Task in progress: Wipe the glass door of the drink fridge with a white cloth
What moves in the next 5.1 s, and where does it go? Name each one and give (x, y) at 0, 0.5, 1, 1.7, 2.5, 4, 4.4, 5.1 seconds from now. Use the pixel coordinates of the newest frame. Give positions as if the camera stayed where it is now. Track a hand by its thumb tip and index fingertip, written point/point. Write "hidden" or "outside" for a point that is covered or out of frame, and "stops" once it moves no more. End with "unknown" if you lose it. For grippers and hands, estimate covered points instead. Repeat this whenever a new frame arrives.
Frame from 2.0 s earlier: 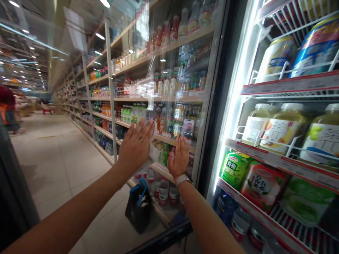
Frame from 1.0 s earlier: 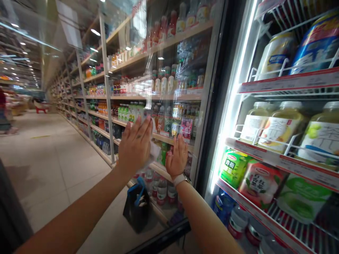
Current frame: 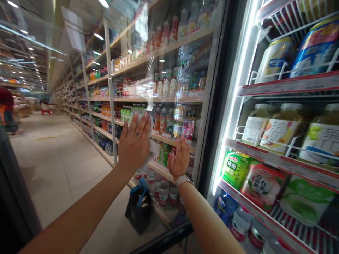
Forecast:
white cloth: (144, 138) (134, 138) (123, 138) (132, 188) (106, 181) (67, 217) (31, 177) (74, 206)
left hand: (148, 141)/(154, 122) (156, 187)/(166, 175) (129, 138)/(135, 118) (133, 182)/(149, 170) (112, 170)/(122, 154) (79, 205)/(78, 191) (39, 161)/(9, 135) (83, 195)/(83, 182)
right hand: (173, 154)/(178, 139) (174, 154)/(178, 139) (173, 154)/(178, 140) (174, 154)/(178, 140) (132, 167)/(125, 149) (130, 169)/(126, 152) stops

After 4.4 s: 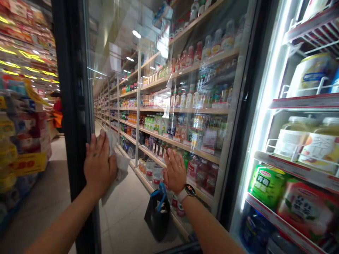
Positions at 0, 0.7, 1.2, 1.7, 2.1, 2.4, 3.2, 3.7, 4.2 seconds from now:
white cloth: (112, 164) (131, 190) (149, 183) (159, 156) (151, 189) (147, 196) (152, 189) (158, 153) (155, 182)
left hand: (114, 153)/(107, 135) (133, 184)/(138, 173) (154, 176)/(161, 163) (159, 155)/(165, 140) (155, 184)/(162, 172) (151, 189)/(161, 177) (154, 187)/(163, 176) (158, 152)/(162, 136) (157, 180)/(164, 167)

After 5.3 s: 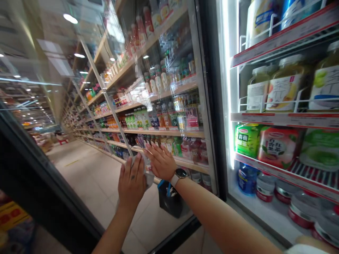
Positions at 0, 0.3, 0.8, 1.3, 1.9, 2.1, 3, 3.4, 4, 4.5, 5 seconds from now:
white cloth: (140, 176) (142, 184) (132, 161) (141, 183) (138, 166) (142, 179) (141, 167) (143, 185) (143, 177) (141, 181) (144, 176)
left hand: (142, 172)/(143, 160) (146, 182)/(148, 171) (134, 158)/(128, 144) (144, 178)/(145, 166) (140, 164)/(137, 150) (146, 174)/(144, 161) (143, 166)/(141, 152) (146, 183)/(147, 171) (146, 173)/(144, 162) (145, 177)/(143, 164) (147, 173)/(144, 161)
right hand: (151, 163)/(142, 151) (151, 163)/(142, 152) (151, 163)/(142, 152) (151, 164)/(143, 152) (153, 170)/(146, 157) stops

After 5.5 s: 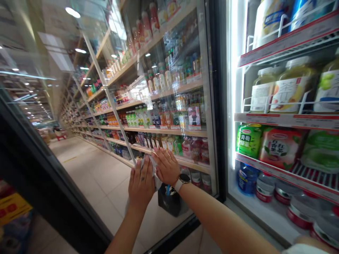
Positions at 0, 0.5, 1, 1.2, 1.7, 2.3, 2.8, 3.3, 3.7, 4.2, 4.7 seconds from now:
white cloth: (147, 179) (144, 192) (134, 161) (136, 163) (143, 179) (142, 197) (128, 157) (139, 174) (138, 192) (141, 205) (113, 172)
left hand: (152, 174)/(151, 162) (152, 183)/(154, 171) (136, 161)/(134, 145) (137, 160)/(134, 145) (145, 177)/(145, 165) (149, 190)/(153, 178) (130, 156)/(124, 140) (141, 173)/(141, 160) (145, 183)/(149, 171) (150, 194)/(156, 182) (115, 169)/(110, 154)

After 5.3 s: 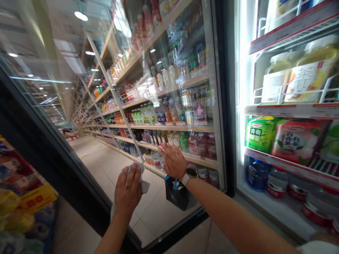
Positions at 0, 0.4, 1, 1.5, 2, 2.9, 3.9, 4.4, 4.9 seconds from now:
white cloth: (131, 186) (135, 195) (152, 152) (158, 164) (159, 173) (152, 154) (166, 135) (171, 150) (170, 167)
left hand: (137, 180)/(139, 170) (142, 189)/(147, 179) (153, 152)/(153, 136) (160, 163)/(161, 151) (161, 170)/(163, 158) (161, 146)/(165, 129) (166, 136)/(171, 119) (174, 146)/(182, 132) (177, 160)/(186, 148)
right hand: (164, 162)/(157, 149) (164, 161)/(157, 149) (164, 162)/(157, 150) (163, 161)/(157, 153) (166, 161)/(159, 149) (182, 141)/(179, 126) stops

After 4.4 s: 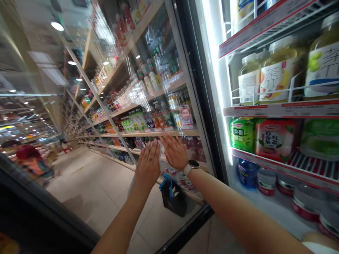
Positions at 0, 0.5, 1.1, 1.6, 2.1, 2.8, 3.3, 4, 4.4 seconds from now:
white cloth: (149, 165) (150, 183) (146, 168) (149, 183) (136, 163) (142, 189) (147, 176) (144, 183) (151, 200)
left hand: (154, 159)/(159, 145) (159, 173)/(165, 160) (156, 160)/(159, 146) (159, 172)/(165, 158) (143, 161)/(147, 147) (159, 175)/(165, 163) (155, 175)/(163, 164) (158, 172)/(165, 161) (165, 190)/(174, 180)

